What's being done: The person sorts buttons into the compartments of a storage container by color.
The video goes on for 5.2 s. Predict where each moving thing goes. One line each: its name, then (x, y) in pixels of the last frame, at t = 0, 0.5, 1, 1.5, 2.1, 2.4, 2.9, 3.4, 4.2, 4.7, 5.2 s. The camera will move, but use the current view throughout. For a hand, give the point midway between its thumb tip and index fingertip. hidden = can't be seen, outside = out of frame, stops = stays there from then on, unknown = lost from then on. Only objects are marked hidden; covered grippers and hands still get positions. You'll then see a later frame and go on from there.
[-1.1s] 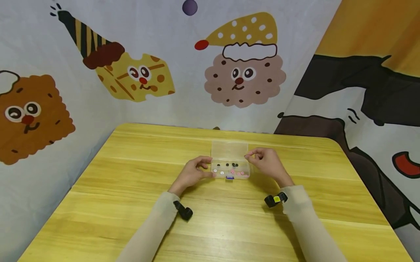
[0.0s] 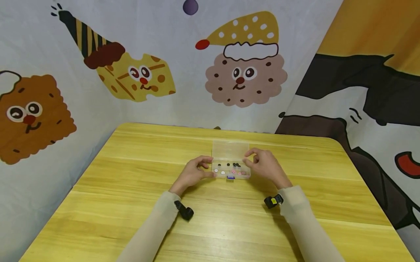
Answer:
right hand: (245, 159) (253, 160) (260, 161) (269, 162) (276, 162) (276, 161) (275, 162) (276, 162) (274, 163) (270, 161) (263, 165)

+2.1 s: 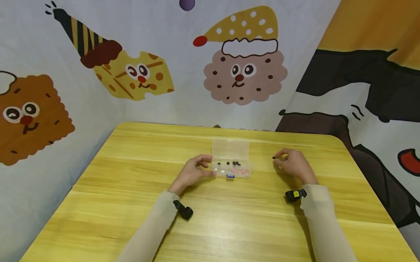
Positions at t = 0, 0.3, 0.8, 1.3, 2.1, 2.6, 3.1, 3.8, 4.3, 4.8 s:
small black button: (274, 157) (274, 157) (273, 158) hidden hidden hidden hidden hidden (250, 160) (245, 160)
right hand: (276, 160) (276, 159) (275, 160) (277, 161) (275, 161) (271, 160) (263, 164) (255, 163) (252, 161) (247, 161)

